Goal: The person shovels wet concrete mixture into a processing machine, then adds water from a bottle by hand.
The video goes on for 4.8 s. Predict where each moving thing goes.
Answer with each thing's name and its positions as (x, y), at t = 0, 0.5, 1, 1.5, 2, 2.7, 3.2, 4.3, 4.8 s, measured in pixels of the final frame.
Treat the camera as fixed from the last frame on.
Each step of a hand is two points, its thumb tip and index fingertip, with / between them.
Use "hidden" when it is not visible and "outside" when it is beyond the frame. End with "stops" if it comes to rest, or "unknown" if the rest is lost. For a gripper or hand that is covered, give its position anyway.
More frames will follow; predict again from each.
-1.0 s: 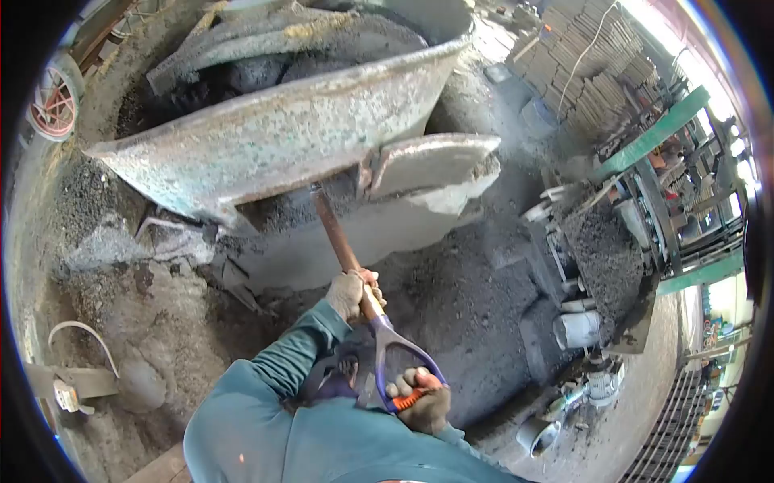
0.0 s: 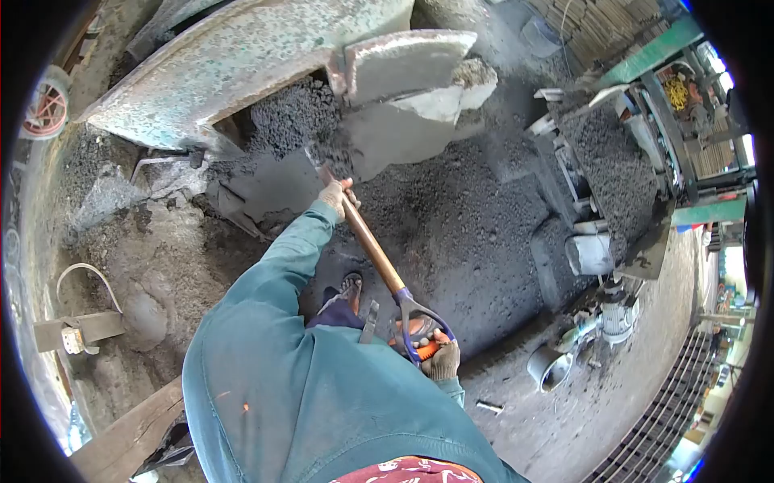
shovel with wooden shaft and blue grip: (359, 227) (419, 337) (625, 337) (643, 260) (595, 291) (640, 232) (605, 291) (620, 271) (658, 312)
left hand: (349, 179)/(346, 184) (417, 309)/(415, 312) (643, 308)/(635, 309) (650, 229)/(648, 229) (621, 313)/(618, 309) (648, 212)/(643, 213) (623, 311)/(623, 306) (632, 256)/(629, 254) (668, 275)/(660, 289)
right hand: (436, 330)/(435, 330) (468, 426)/(465, 429) (559, 450)/(552, 444) (584, 365)/(587, 364) (489, 426)/(492, 424) (613, 326)/(606, 324) (516, 423)/(512, 420) (554, 371)/(552, 369) (600, 477)/(600, 478)

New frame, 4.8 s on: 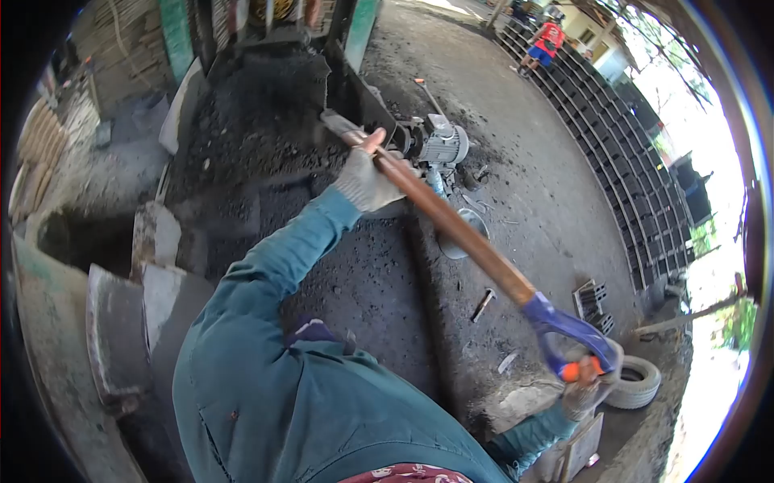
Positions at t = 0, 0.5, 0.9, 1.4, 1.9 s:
shovel with wooden shaft and blue grip: (415, 190) (432, 243) (279, 109) (302, 226) (296, 439)
left hand: (379, 131)/(394, 152) (369, 203)/(438, 218) (256, 104)/(282, 106) (311, 228)/(313, 235) (299, 407)/(305, 405)

